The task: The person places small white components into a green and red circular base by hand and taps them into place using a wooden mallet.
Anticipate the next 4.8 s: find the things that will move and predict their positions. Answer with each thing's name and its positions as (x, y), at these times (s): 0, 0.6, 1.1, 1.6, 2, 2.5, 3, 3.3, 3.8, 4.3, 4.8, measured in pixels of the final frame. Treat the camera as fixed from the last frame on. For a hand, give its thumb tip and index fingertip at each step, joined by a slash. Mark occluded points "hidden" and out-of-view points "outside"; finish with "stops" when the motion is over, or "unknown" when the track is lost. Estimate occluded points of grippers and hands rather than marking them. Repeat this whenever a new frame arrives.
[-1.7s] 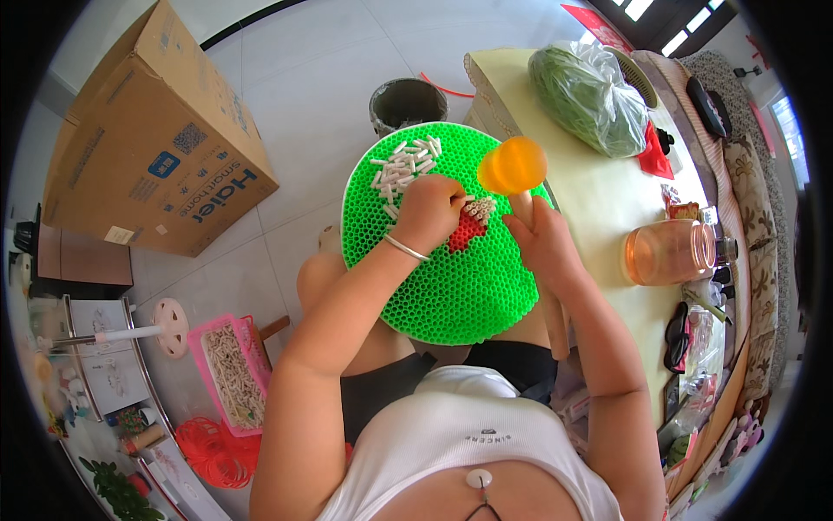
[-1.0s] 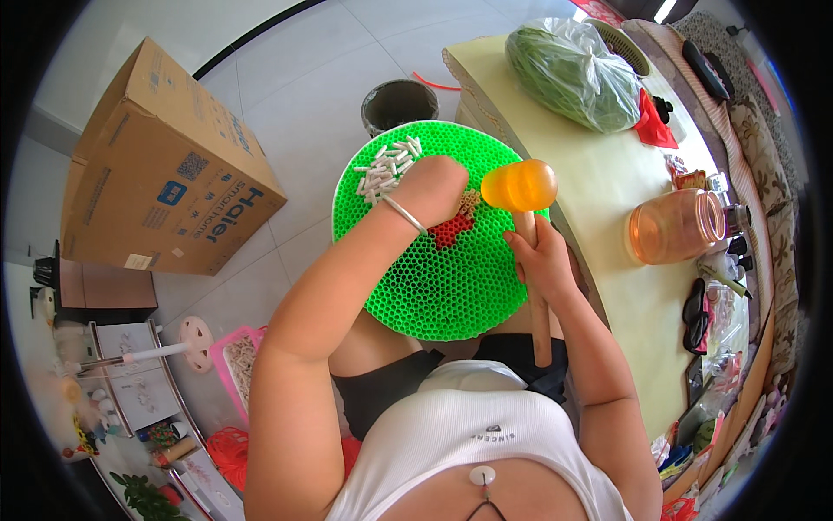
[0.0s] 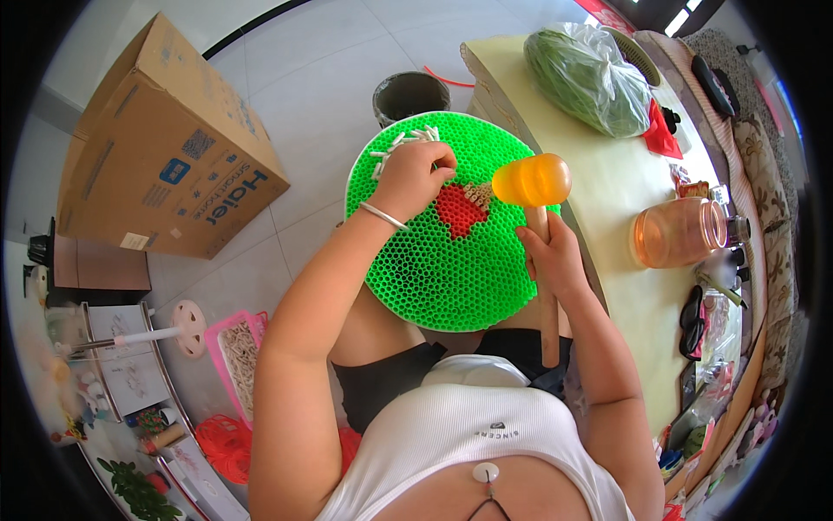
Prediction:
wooden mallet with orange head: (532, 194) (525, 194) (517, 165) (531, 192) (532, 192) (498, 160) (523, 186) (525, 185) (524, 185) (505, 161) (524, 177)
left hand: (448, 172)/(445, 170) (464, 191)/(463, 185) (424, 182)/(410, 179) (455, 174)/(456, 167) (459, 180)/(462, 175) (417, 163)/(418, 160) (432, 160)/(429, 155) (449, 175)/(451, 169) (450, 182)/(450, 183) (394, 156)/(395, 148) (446, 171)/(446, 171)
right hand: (518, 229)/(529, 234) (512, 230)/(522, 233) (505, 211)/(523, 213) (517, 226)/(524, 230) (518, 226)/(524, 229) (494, 206)/(514, 202) (511, 220)/(517, 227) (513, 217)/(518, 225) (513, 218)/(516, 224) (488, 203)/(506, 196) (513, 209)/(517, 213)

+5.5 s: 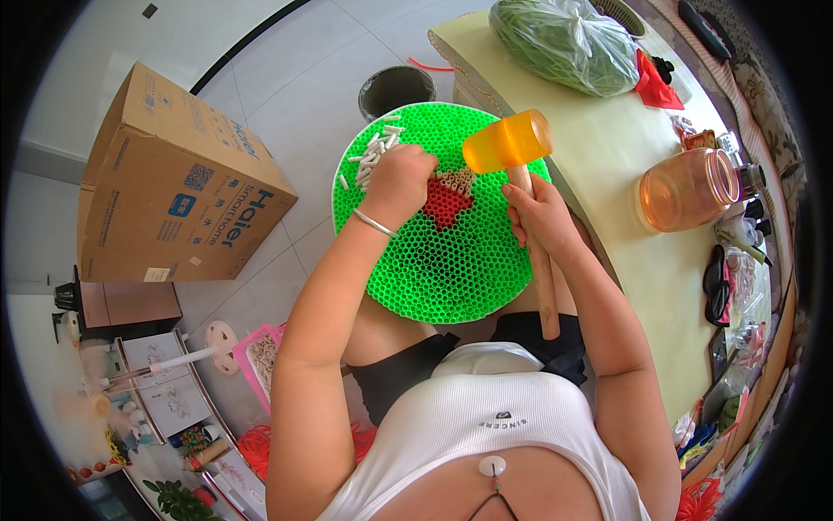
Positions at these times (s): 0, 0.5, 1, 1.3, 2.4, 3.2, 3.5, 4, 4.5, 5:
wooden mallet with orange head: (510, 155) (481, 139) (434, 147) (485, 146) (477, 146) (493, 164) (475, 160) (477, 141) (513, 166) (519, 165)
left hand: (429, 170)/(430, 169) (386, 158)/(385, 151) (393, 185)/(394, 184) (416, 167)/(413, 161) (421, 178)/(419, 173) (442, 181)/(440, 173) (407, 176)/(403, 170) (409, 185)/(406, 176) (353, 161)/(346, 146) (288, 256)/(286, 254)
right hand: (503, 186)/(508, 194) (469, 194)/(491, 186) (450, 197)/(473, 183) (477, 191)/(496, 196) (469, 195)/(491, 194) (487, 206)/(500, 208) (470, 202)/(493, 193) (472, 188)/(496, 187) (503, 201)/(510, 205) (512, 197)/(516, 202)

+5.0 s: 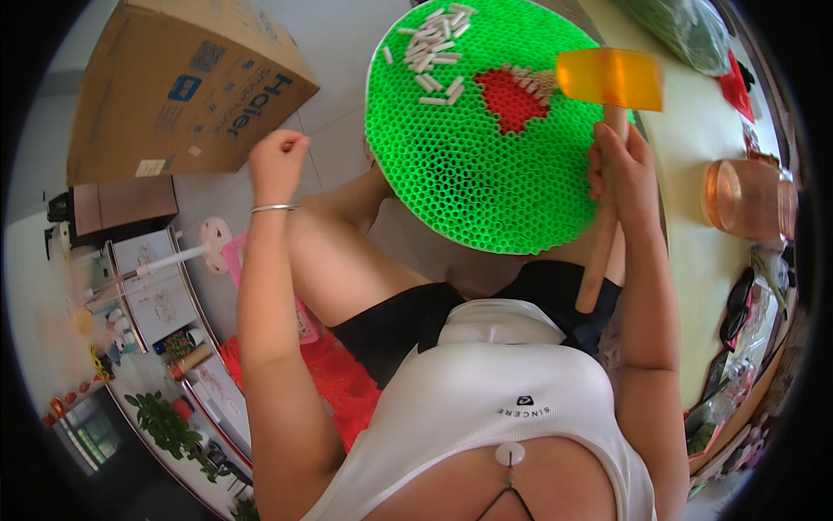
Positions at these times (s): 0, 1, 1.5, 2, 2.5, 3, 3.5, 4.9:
wooden mallet with orange head: (612, 94) (690, 94) (630, 97) (601, 94) (595, 93) (578, 33) (543, 43) (555, 30)
small white cylindrical component: hidden hidden hidden (397, 99) (501, 69) hidden hidden hidden
left hand: (300, 141)/(297, 140) (402, 300)/(402, 303) (404, 285)/(405, 285) (389, 98)/(387, 87) (500, 73)/(498, 66) (444, 32)/(445, 19) (451, 26)/(448, 25) (444, 65)/(439, 57)
right hand: (595, 125)/(596, 133) (684, 137)/(677, 138) (616, 131)/(618, 141) (581, 129)/(584, 135) (574, 131)/(577, 135) (558, 103)/(577, 101) (543, 96)/(567, 98) (530, 93)/(562, 93)

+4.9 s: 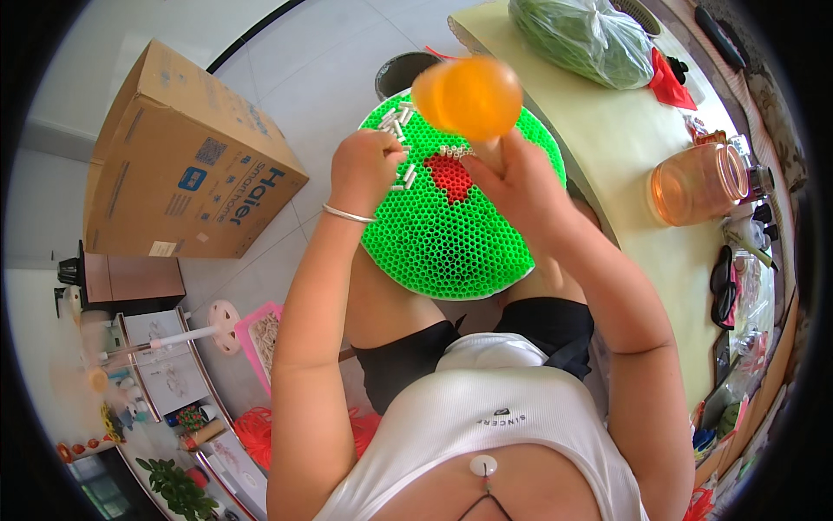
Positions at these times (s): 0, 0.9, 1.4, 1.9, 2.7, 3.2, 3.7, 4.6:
wooden mallet with orange head: (472, 111) (502, 140) (466, 100) (497, 122) (452, 113) (485, 118) (499, 140) (429, 136)
left hand: (403, 155)/(398, 149) (429, 150)/(425, 145) (404, 156)/(399, 145) (412, 170)/(408, 162) (400, 149)/(395, 139) (399, 151)/(396, 144) (420, 153)/(419, 143) (384, 151)/(384, 148)
right hand: (461, 168)/(489, 159) (492, 185)/(508, 188) (462, 161)/(486, 158) (488, 174)/(511, 176) (453, 172)/(478, 172) (477, 171)/(502, 172) (489, 183)/(507, 189) (447, 177)/(459, 165)

